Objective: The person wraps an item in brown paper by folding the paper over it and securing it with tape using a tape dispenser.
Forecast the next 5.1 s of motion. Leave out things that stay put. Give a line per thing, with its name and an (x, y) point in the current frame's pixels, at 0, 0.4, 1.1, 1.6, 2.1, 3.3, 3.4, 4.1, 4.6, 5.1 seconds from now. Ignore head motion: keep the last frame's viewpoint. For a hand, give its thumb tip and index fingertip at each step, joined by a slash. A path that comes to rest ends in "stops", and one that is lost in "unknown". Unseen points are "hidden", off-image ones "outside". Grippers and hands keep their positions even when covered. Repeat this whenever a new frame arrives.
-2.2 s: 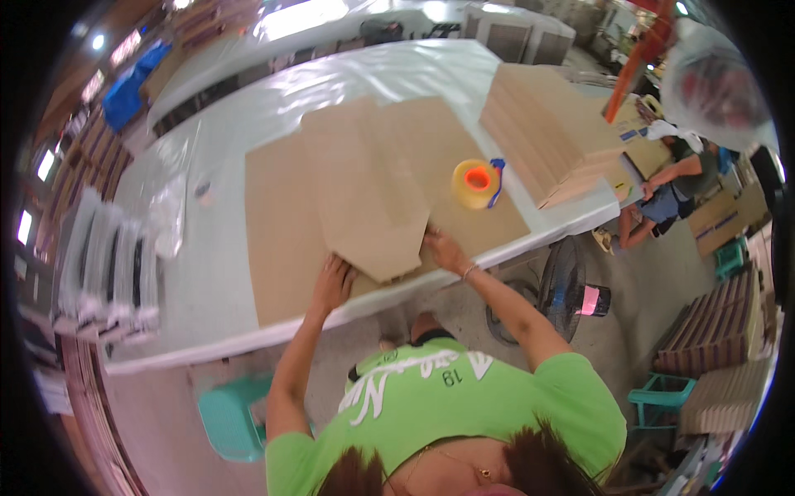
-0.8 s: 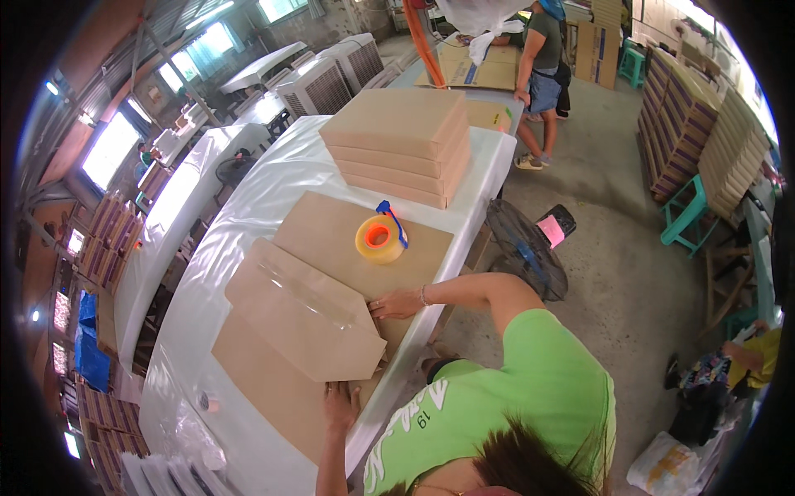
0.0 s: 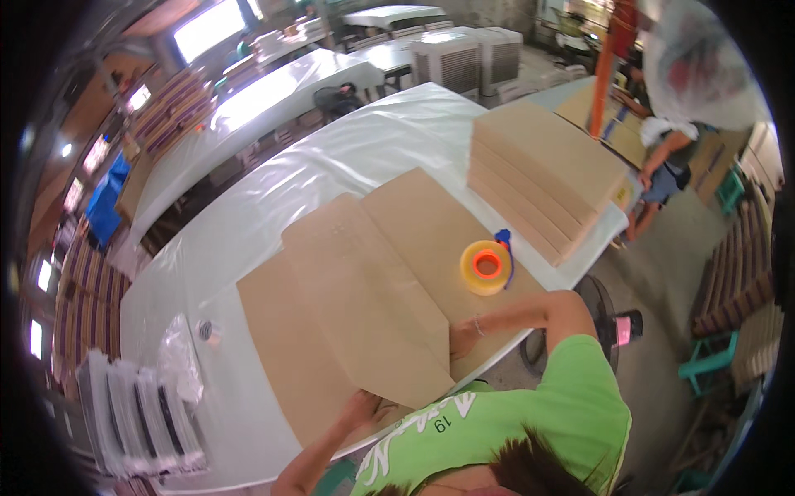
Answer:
left hand: (391, 406)/(387, 390) (403, 399)/(408, 387) (408, 401)/(411, 382) (410, 399)/(413, 380) (403, 402)/(402, 387) (416, 397)/(408, 375) (415, 398)/(407, 375) (405, 402)/(403, 382) (399, 404)/(401, 389) (392, 408)/(384, 389)
right hand: (452, 365)/(449, 355) (449, 368)/(446, 360) (438, 368)/(434, 359) (439, 367)/(433, 360) (455, 360)/(445, 353) (442, 373)/(424, 365) (442, 371)/(424, 363) (459, 359)/(439, 357) (458, 361)/(440, 357) (465, 356)/(452, 347)

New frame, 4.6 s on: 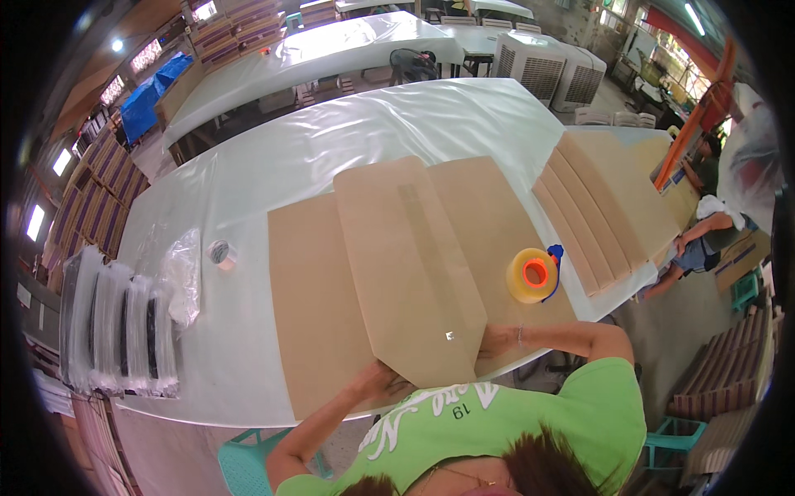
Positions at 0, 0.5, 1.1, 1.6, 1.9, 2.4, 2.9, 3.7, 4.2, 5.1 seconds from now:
left hand: (405, 384)/(410, 369) (396, 386)/(393, 364) (410, 391)/(398, 363) (411, 386)/(397, 356) (411, 385)/(399, 357) (421, 388)/(409, 360) (430, 393)/(417, 365) (442, 401)/(431, 374) (445, 401)/(434, 375) unknown
right hand: (473, 358)/(457, 349) (485, 356)/(474, 343) (479, 359)/(469, 342) (481, 350)/(476, 332) (479, 350)/(476, 332) (476, 352)/(472, 338) (463, 372)/(462, 359) (456, 383)/(453, 373) stops

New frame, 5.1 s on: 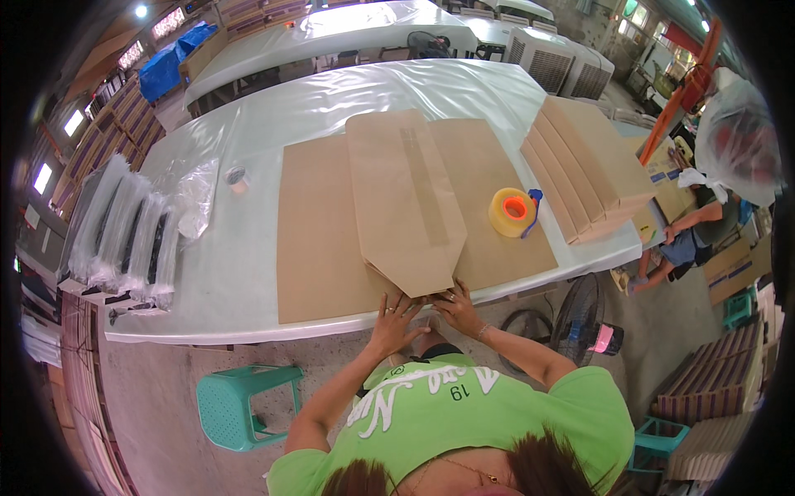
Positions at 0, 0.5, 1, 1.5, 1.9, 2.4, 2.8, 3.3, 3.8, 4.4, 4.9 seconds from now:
right hand: (436, 309)/(433, 303) (446, 288)/(442, 276) (435, 276)/(436, 256) (431, 278)/(434, 254) (454, 265)/(456, 249) (457, 269)/(461, 250) (440, 279)/(442, 259) (425, 283)/(432, 257) (424, 283)/(428, 258) (481, 243)/(474, 246) (462, 227)/(459, 240)

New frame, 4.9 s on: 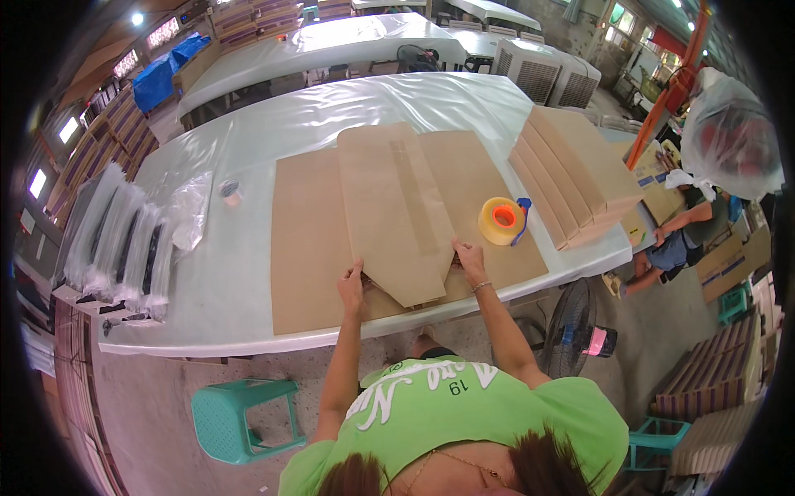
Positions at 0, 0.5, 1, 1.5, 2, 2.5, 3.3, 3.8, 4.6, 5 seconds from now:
left hand: (358, 258)/(364, 265) (356, 258)/(363, 263) (361, 259)/(368, 266) (369, 265)/(373, 268) (373, 267)/(375, 272) (375, 270)/(377, 276) (382, 275)/(381, 281) (384, 277)/(384, 284) (393, 286)/(394, 293) (393, 284)/(394, 293)
right hand: (454, 237)/(451, 250) (451, 237)/(445, 246) (453, 238)/(445, 243) (452, 242)/(447, 248) (451, 245)/(446, 253) (450, 247)/(445, 259) (450, 250)/(445, 263) (450, 252)/(447, 268) (448, 256)/(446, 273) (446, 259)/(445, 274)

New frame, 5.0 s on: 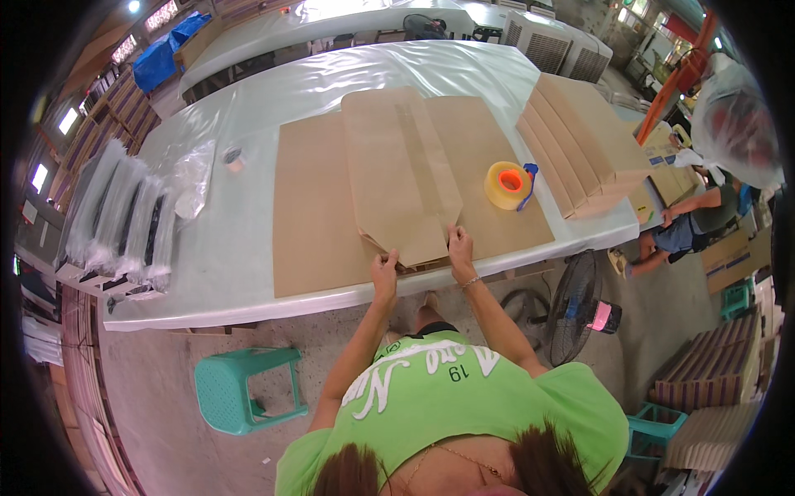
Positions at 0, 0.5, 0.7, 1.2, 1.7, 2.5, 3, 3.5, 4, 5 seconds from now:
right hand: (449, 222)/(447, 238) (446, 228)/(445, 243) (445, 229)/(445, 244) (445, 234)/(441, 247) (440, 238)/(445, 250) (436, 245)/(443, 254) (435, 249)/(442, 255) (435, 249)/(444, 256) (436, 241)/(434, 242) (435, 238)/(432, 238)

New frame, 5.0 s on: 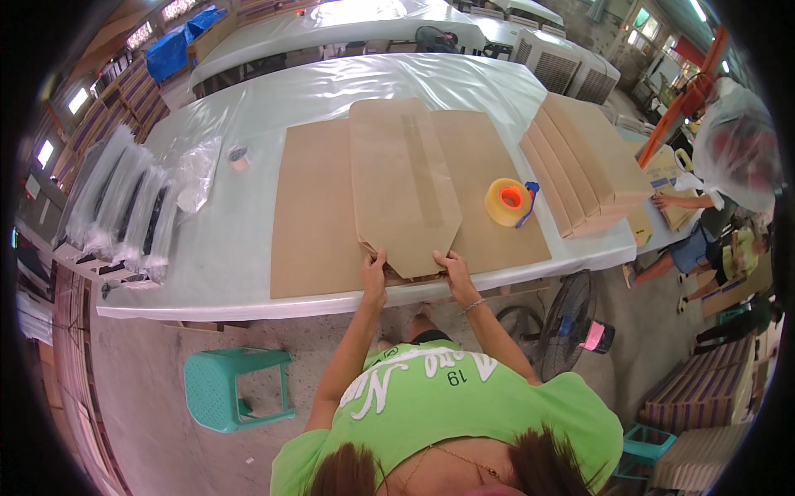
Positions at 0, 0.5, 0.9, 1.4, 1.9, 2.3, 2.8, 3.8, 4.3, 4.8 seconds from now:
left hand: (381, 247)/(384, 253) (376, 245)/(379, 243) (369, 234)/(371, 235) (363, 230)/(368, 237) (357, 226)/(359, 234) (357, 226)/(359, 234) (372, 239)/(374, 244) (396, 260)/(394, 265) (367, 251)/(362, 247) (364, 217)/(358, 204)
right hand: (434, 250)/(431, 250) (433, 242)/(430, 242) (435, 235)/(433, 236) (440, 228)/(437, 229) (454, 216)/(453, 220) (459, 213)/(452, 217) (455, 225)/(449, 236) (434, 261)/(437, 265) (429, 264)/(431, 269) (425, 261)/(427, 265)

